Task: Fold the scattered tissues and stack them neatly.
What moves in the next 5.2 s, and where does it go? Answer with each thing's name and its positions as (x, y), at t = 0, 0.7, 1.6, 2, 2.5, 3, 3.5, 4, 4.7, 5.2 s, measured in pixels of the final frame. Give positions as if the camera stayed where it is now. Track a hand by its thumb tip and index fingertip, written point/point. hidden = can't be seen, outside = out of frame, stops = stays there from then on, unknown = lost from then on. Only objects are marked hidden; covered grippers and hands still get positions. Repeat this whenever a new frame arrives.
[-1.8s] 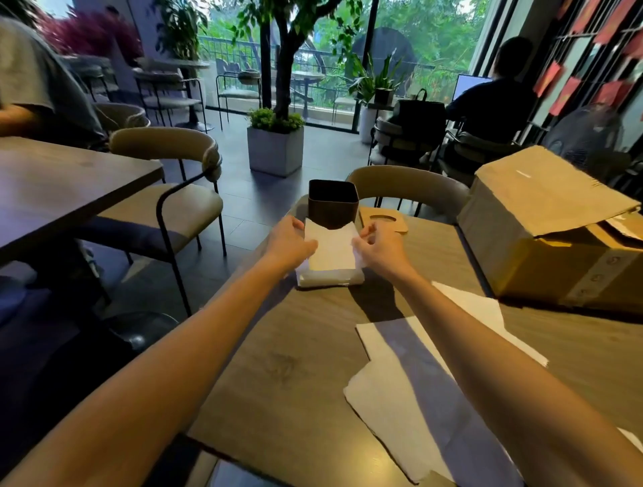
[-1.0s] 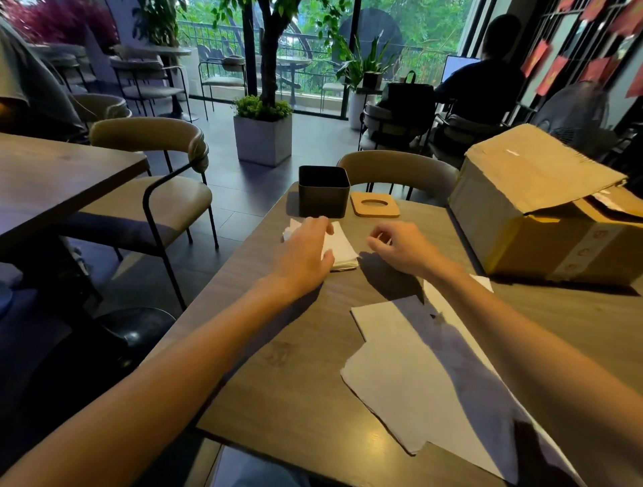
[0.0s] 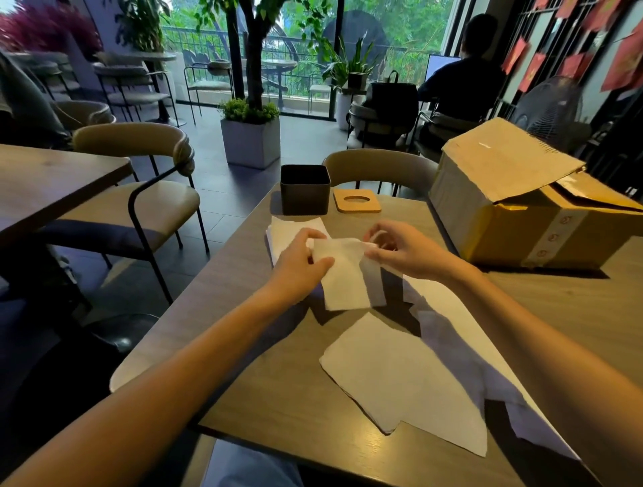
white tissue: (349, 274) (301, 239) (305, 241) (300, 241) (300, 241) hidden hidden hidden hidden hidden
white tissue: (374, 369) (374, 369) (374, 369) (374, 369) (371, 370) (312, 255) (299, 234) (300, 241) stops
white tissue: (445, 400) (445, 400) (445, 400) (445, 400) (445, 400) (445, 400) (445, 400) (445, 400) (445, 400) (431, 390)
left hand: (331, 256)/(324, 235) (281, 225)/(270, 204) (289, 231)/(280, 217) (340, 300)/(335, 300) (355, 347)/(339, 331) (290, 231)/(288, 229) (279, 216)/(270, 210) (284, 229)/(274, 218) (370, 288)/(363, 284) (415, 341)/(408, 332)
right hand: (362, 250)/(362, 241) (316, 221)/(318, 211) (326, 232)/(323, 212) (350, 267)/(348, 264) (359, 321)/(360, 316) (333, 221)/(335, 212) (316, 220)/(320, 210) (320, 229)/(317, 228) (377, 262)/(372, 262) (425, 355)/(430, 340)

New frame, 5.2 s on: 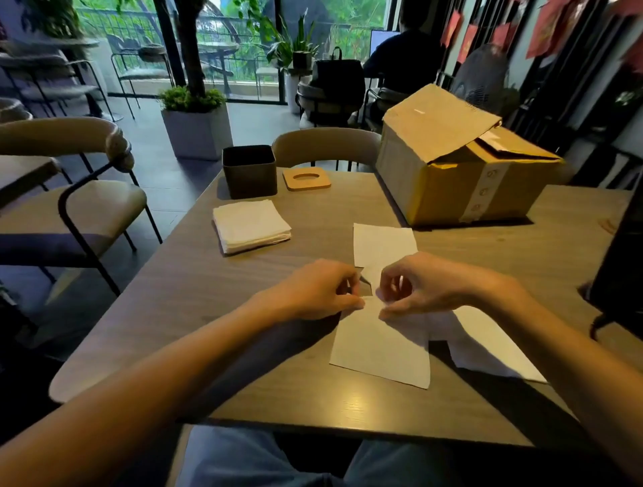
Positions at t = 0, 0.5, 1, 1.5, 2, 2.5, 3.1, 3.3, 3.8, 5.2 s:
white tissue: (382, 341) (352, 299) (267, 220) (253, 222) (255, 224) (248, 224) (248, 224) (248, 224) hidden hidden
white tissue: (385, 246) (385, 246) (385, 246) (385, 246) (385, 246) (385, 246) (382, 248) (368, 242) (285, 205) (246, 222)
left hand: (366, 301)/(359, 294) (334, 264)/(332, 258) (235, 196)/(227, 187) (223, 205)/(217, 197) (223, 208)/(223, 203) (327, 217)/(327, 215) (363, 228)/(357, 232) (355, 218)/(352, 218) (263, 181)/(253, 172) (335, 215)/(334, 212)
right hand: (376, 312)/(380, 298) (369, 273)/(361, 254) (279, 196)/(285, 185) (262, 205)/(262, 192) (271, 205)/(272, 194) (352, 208)/(352, 212) (395, 232)/(400, 240) (391, 225)/(393, 232) (310, 177)/(312, 174) (348, 207)/(345, 207)

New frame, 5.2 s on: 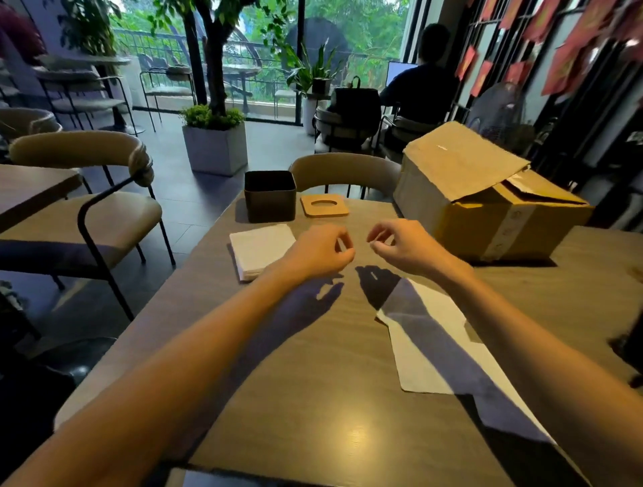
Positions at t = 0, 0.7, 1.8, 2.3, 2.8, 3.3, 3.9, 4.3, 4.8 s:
white tissue: (417, 306) (426, 304) (262, 242) (267, 249) (268, 250) (268, 250) hidden hidden hidden
white tissue: (434, 359) (434, 359) (434, 359) (434, 359) (434, 359) (434, 350) (335, 253) (273, 240) (268, 251)
left hand: (356, 249)/(354, 245) (410, 280)/(406, 278) (242, 230)/(237, 230) (243, 237)/(242, 237) (362, 276)/(361, 274) (409, 317)/(401, 313) (310, 230)/(303, 215) (243, 225)/(239, 208) (245, 240)/(244, 241)
right hand: (368, 241)/(366, 240) (434, 295)/(443, 298) (285, 223)/(285, 224) (291, 242)/(291, 248) (381, 260)/(374, 259) (432, 318)/(439, 316) (350, 221)/(349, 213) (294, 217)/(290, 203) (282, 231)/(283, 227)

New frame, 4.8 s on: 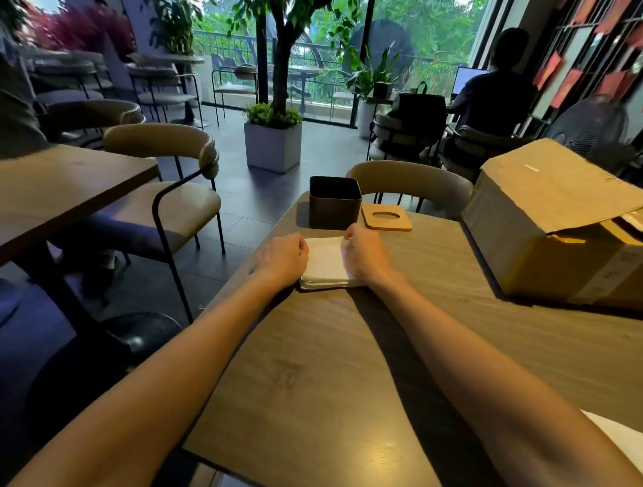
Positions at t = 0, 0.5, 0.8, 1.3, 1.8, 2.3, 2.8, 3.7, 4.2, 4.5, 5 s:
white tissue: (618, 438) (618, 438) (618, 438) outside (490, 332) (339, 253) (328, 255) hidden hidden hidden hidden
stack of white tissues: (328, 266) (328, 266) (328, 266) (328, 266) (328, 266) (328, 266) (331, 262) (342, 239) (367, 248) (376, 251) (379, 225)
left hand: (307, 246)/(305, 247) (393, 261)/(394, 261) (513, 336)/(511, 333) (584, 419)/(570, 404) (458, 286)/(456, 265) (316, 227)/(309, 217) (310, 241)/(297, 227) (329, 223)/(321, 216) (358, 233)/(353, 216) (364, 246)/(359, 231) (364, 231)/(358, 228)
right hand: (344, 241)/(344, 237) (426, 253)/(425, 251) (547, 337)/(542, 335) (616, 437)/(629, 432) (513, 297)/(520, 283) (359, 230)/(363, 221) (341, 237)/(354, 233) (355, 237)/(370, 213) (375, 240)/(378, 218) (380, 243)/(384, 220) (391, 225)/(388, 213)

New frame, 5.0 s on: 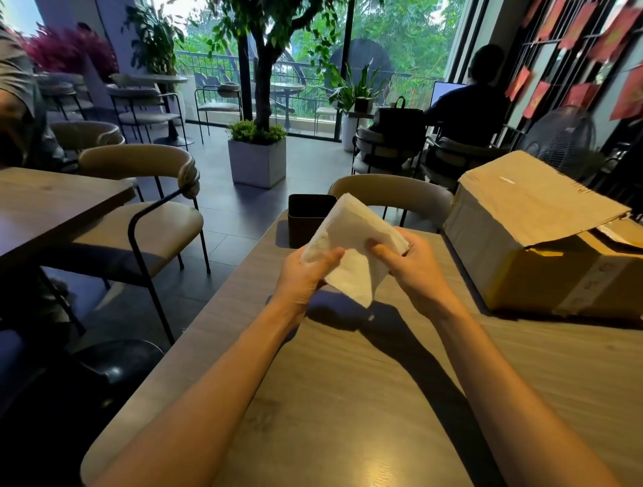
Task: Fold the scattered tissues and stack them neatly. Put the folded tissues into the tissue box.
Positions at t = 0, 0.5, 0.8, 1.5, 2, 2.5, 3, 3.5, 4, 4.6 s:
stack of white tissues: (354, 248) (346, 280) (342, 284) (336, 283) (345, 284) (339, 260) (328, 179) (314, 197) (314, 201) (315, 209)
left hand: (342, 252)/(336, 248) (341, 253)/(333, 242) (322, 242)/(325, 244) (318, 237)/(322, 250) (319, 250)/(311, 248) (318, 260)/(318, 253) (304, 187)/(307, 181) (297, 207)/(299, 200) (302, 205)/(295, 204) (300, 215)/(297, 212)
right hand: (369, 245)/(366, 232) (353, 266)/(345, 253) (356, 261)/(347, 259) (351, 253)/(345, 255) (374, 259)/(378, 253) (362, 267)/(367, 263) (356, 190)/(348, 181) (335, 200)/(330, 197) (324, 211)/(327, 211) (325, 215)/(328, 215)

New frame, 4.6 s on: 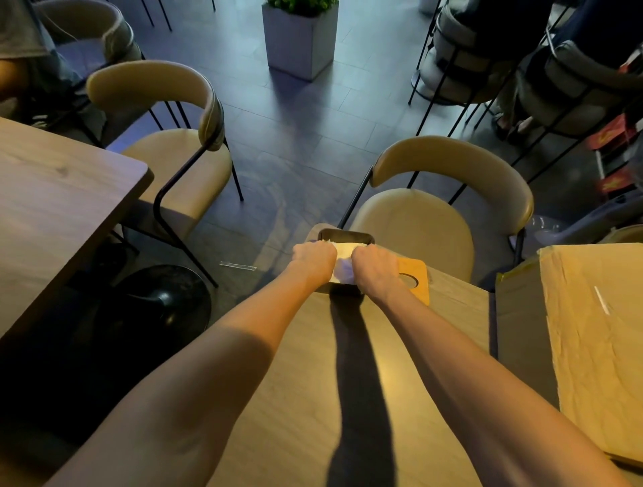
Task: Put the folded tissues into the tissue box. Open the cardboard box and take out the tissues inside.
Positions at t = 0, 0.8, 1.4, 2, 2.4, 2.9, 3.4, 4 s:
stack of white tissues: (344, 263) (342, 276) (349, 280) (352, 286) (350, 289) (355, 293) stops
cardboard box: (583, 341) (583, 341) (583, 341) (583, 341) (583, 341) (583, 341) (583, 341) (612, 361)
left hand: (326, 267)/(324, 255) (321, 279)/(323, 263) (330, 281)/(328, 264) (327, 284)/(328, 266) (324, 293)/(325, 268) (350, 283)/(347, 265) (639, 377)/(614, 332) outside
right hand: (354, 268)/(359, 264) (350, 281)/(359, 265) (363, 291)/(363, 271) (364, 283)/(370, 284) (369, 293)/(373, 284) (389, 296)/(393, 269) outside outside

